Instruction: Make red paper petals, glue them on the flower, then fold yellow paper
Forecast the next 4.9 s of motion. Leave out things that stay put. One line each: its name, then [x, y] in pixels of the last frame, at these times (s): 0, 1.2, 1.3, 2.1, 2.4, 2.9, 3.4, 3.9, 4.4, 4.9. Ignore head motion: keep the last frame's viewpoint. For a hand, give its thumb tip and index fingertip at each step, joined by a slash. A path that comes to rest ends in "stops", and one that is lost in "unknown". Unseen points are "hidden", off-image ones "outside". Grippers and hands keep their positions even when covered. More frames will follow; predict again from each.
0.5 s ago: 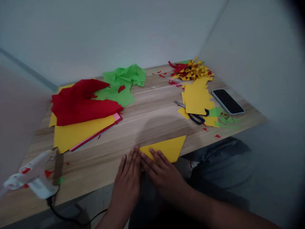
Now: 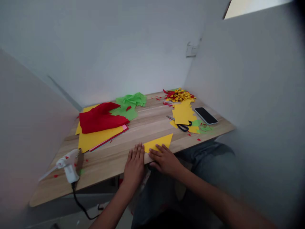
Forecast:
folded yellow paper: [157, 144] [154, 143] [154, 143] [154, 143] [154, 143] [154, 143] [157, 149] [155, 150] [156, 151] [157, 153]
left hand: [139, 162]/[144, 147] [144, 121]/[139, 121] [144, 121]/[139, 121] [144, 121]/[140, 120] [143, 121]/[139, 119] [143, 134]/[143, 131] [146, 158]/[148, 151] [144, 161]/[148, 154] [147, 158]/[148, 150] [148, 149]/[149, 150]
right hand: [152, 164]/[148, 154] [145, 120]/[144, 121] [144, 120]/[144, 121] [145, 119]/[146, 121] [145, 119]/[146, 123] [150, 116]/[150, 121] [157, 162]/[151, 154] [154, 148]/[153, 148] [157, 147]/[158, 146] [156, 144]/[158, 145]

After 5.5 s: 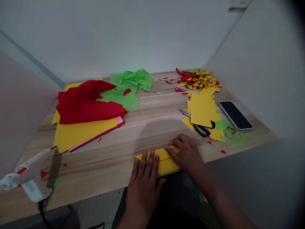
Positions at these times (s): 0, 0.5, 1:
left hand: [160, 175]/[160, 156] [166, 176]/[170, 156] [151, 180]/[156, 160]
right hand: [167, 147]/[172, 148] [173, 144]/[173, 147] [163, 174]/[160, 156]

